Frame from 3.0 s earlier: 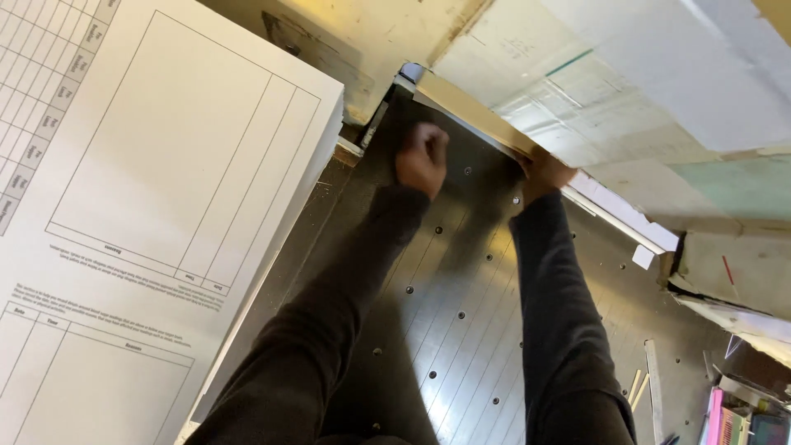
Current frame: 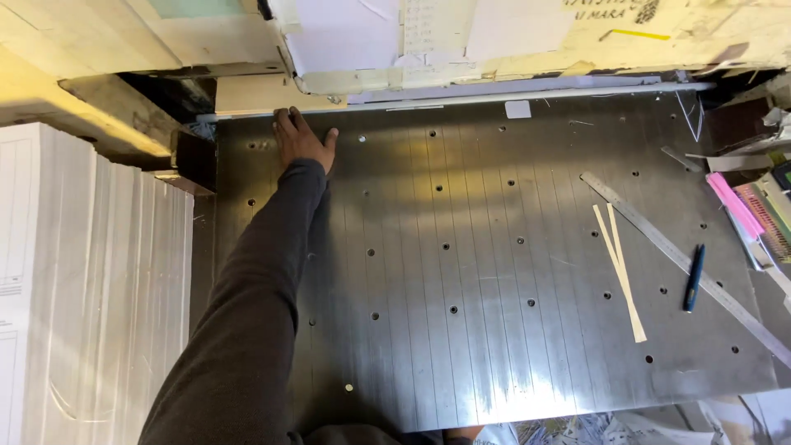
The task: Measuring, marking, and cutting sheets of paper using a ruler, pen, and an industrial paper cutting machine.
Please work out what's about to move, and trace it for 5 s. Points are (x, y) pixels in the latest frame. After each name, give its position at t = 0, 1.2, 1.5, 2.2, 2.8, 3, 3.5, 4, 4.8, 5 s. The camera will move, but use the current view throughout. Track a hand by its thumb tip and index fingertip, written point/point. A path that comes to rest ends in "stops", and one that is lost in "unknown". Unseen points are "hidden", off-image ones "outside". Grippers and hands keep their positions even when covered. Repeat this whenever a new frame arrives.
stack of tan paper sheets: (274, 94) (284, 113) (284, 113) (284, 113) (284, 113) (284, 113) hidden hidden hidden hidden
bunch of thin tan paper offcut strips: hidden hidden hidden hidden hidden hidden (277, 128) (277, 128) (286, 124) (295, 119)
left hand: (336, 130)/(292, 110) (342, 213)/(308, 181) (304, 418)/(250, 425) (302, 408)/(308, 430) (303, 407)/(303, 429) (310, 414)/(305, 411) (306, 407)/(302, 431) (295, 280)/(282, 271) (299, 136)/(261, 118) (300, 132)/(250, 107)

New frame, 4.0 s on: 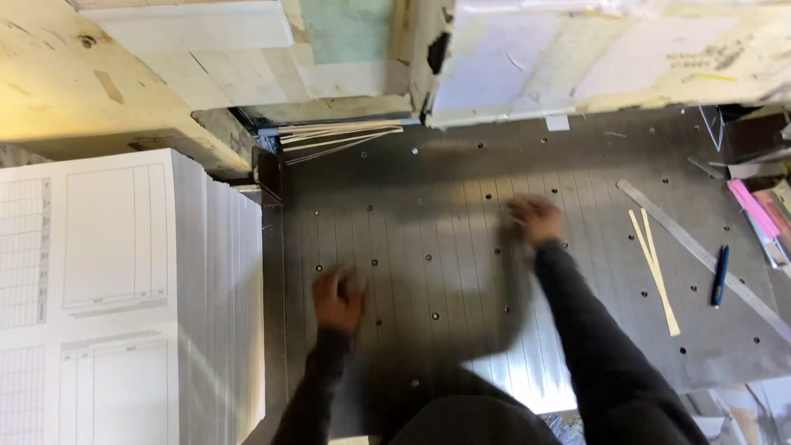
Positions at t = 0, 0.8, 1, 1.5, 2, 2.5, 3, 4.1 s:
stack of tan paper sheets: hidden hidden hidden (470, 173) (457, 294) (492, 320) (494, 295) (519, 295)
bunch of thin tan paper offcut strips: (340, 136) (343, 132) (353, 127) (452, 249) hidden hidden hidden hidden
left hand: (363, 279)/(348, 271) (355, 143)/(320, 126) (357, 139)/(311, 116) (485, 280)/(473, 250) (434, 274)/(419, 266) (449, 286)/(437, 261) (461, 262)/(440, 251) (412, 313)/(410, 291)
right hand: (516, 199)/(518, 199) (384, 123)/(396, 116) (418, 145)/(429, 132) (523, 218)/(525, 214) (516, 320)/(510, 303) (504, 287)/(511, 262) (489, 274)/(503, 261) (596, 254)/(592, 255)

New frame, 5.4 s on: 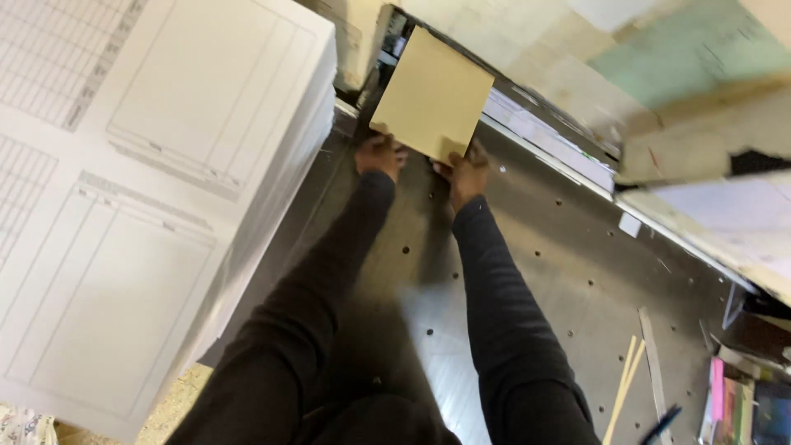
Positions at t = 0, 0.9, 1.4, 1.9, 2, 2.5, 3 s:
stack of tan paper sheets: (433, 95) (448, 93) (449, 97) (447, 90) (446, 90) (451, 82) (448, 76)
left hand: (396, 135)/(390, 139) (423, 122)/(424, 120) (421, 121)/(423, 119) (420, 113)/(425, 111) (422, 112)/(426, 109) (427, 97)/(429, 95) (428, 82)/(431, 81)
right hand: (451, 152)/(466, 136) (468, 415)/(512, 392) outside/(511, 444) outside/(504, 438) outside/(504, 440) outside/(505, 439) outside/(508, 440)

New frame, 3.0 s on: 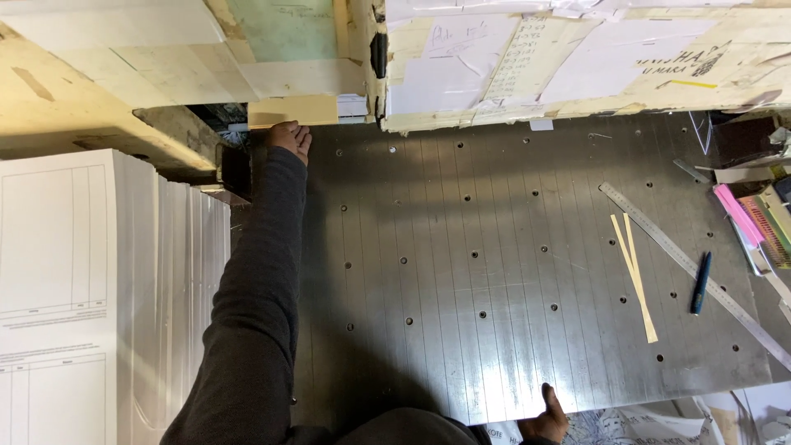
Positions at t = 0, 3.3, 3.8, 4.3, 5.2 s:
left hand: (292, 123)/(297, 120) (334, 141)/(304, 122) (352, 364)/(325, 337) (346, 405)/(339, 407) (336, 414)/(342, 429)

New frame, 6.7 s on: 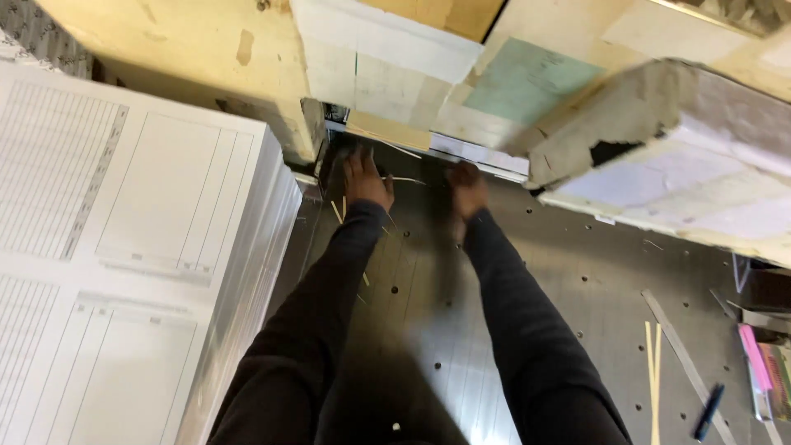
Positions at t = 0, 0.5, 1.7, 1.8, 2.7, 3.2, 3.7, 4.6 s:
stack of tan paper sheets: (388, 131) hidden (500, 385) (507, 381) outside outside outside outside
left hand: (388, 179)/(370, 151) (399, 171)/(375, 157) (458, 349)/(453, 331) (460, 351)/(455, 333) outside outside outside outside
right hand: (444, 169)/(452, 164) (418, 153)/(428, 139) (530, 410)/(543, 403) (528, 406)/(542, 402) outside outside outside outside

